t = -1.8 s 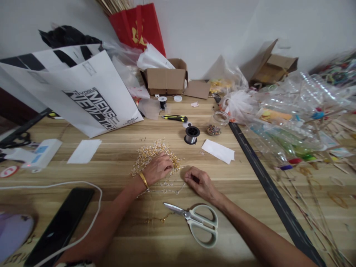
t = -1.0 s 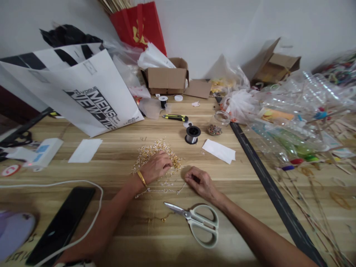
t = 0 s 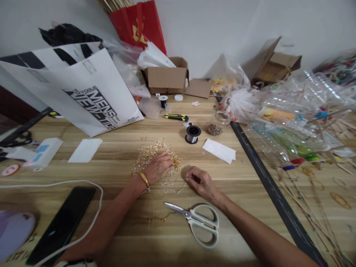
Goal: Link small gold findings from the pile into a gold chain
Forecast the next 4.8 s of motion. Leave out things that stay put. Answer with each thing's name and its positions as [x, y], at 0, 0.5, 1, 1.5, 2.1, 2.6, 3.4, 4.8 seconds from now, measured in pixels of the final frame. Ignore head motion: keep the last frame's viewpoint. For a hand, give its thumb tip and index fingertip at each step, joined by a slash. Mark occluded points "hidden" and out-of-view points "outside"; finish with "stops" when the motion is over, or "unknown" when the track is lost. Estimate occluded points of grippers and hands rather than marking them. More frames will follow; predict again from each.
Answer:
small gold finding: hidden hidden hidden hidden [172, 166] [171, 164] [177, 160] [181, 176]
left hand: [174, 167]/[171, 169] [174, 167]/[171, 169] [174, 167]/[171, 170] [174, 167]/[172, 172] [173, 166]/[171, 168] [174, 166]/[172, 166] [180, 161]/[177, 164] [182, 178]/[181, 176]

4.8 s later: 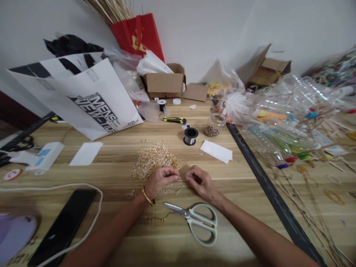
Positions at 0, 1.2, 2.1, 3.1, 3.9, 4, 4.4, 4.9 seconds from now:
right hand: [187, 178]/[188, 180] [186, 185]/[183, 184] [185, 184]/[183, 184] [186, 186]/[183, 184] [186, 185]/[182, 183] [185, 185]/[182, 183] stops

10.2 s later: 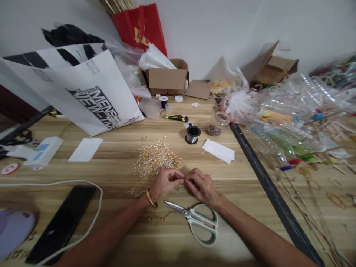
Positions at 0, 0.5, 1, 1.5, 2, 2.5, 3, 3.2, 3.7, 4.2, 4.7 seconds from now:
thin gold chain: [170, 191] [170, 190] [170, 191] [170, 190] [169, 190] [170, 191] [174, 191] [175, 190] [177, 195] [178, 194] [178, 192]
left hand: [185, 182]/[185, 180] [183, 180]/[185, 181] [183, 181]/[184, 181] [182, 180]/[184, 180] [182, 178]/[181, 175] [182, 177]/[182, 174] [184, 178]/[183, 177] [184, 180]/[184, 175] [184, 185]/[182, 188] [184, 187]/[184, 190] [185, 182]/[184, 185]
right hand: [187, 181]/[185, 182] [187, 182]/[185, 182] [186, 183]/[184, 183] [187, 183]/[184, 183] [185, 184]/[183, 182] [191, 176]/[188, 177] [187, 181]/[186, 180] [189, 177]/[187, 178] [193, 171]/[192, 173] [192, 170]/[192, 173] [190, 174]/[189, 177]

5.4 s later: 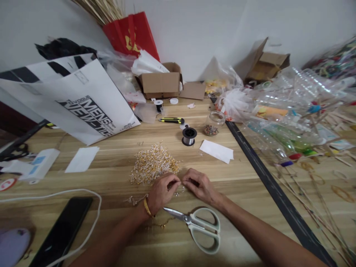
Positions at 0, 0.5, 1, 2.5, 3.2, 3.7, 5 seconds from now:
thin gold chain: [175, 194] [176, 194] [171, 195] [165, 195] stops
small gold finding: hidden hidden hidden hidden hidden [176, 161] [170, 172]
left hand: [179, 182]/[179, 185] [180, 181]/[181, 185] [178, 180]/[179, 184] [166, 170]/[168, 166] [161, 168]/[165, 168] [174, 163]/[177, 163] [170, 173]/[170, 173]

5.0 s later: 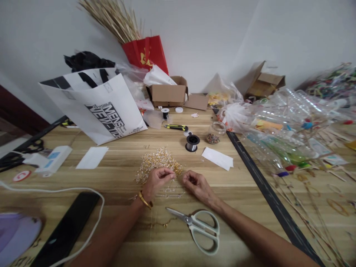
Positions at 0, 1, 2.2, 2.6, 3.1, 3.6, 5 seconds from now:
small gold finding: [175, 174] [178, 180] stops
left hand: [175, 175]/[175, 175] [179, 183]/[178, 182] stops

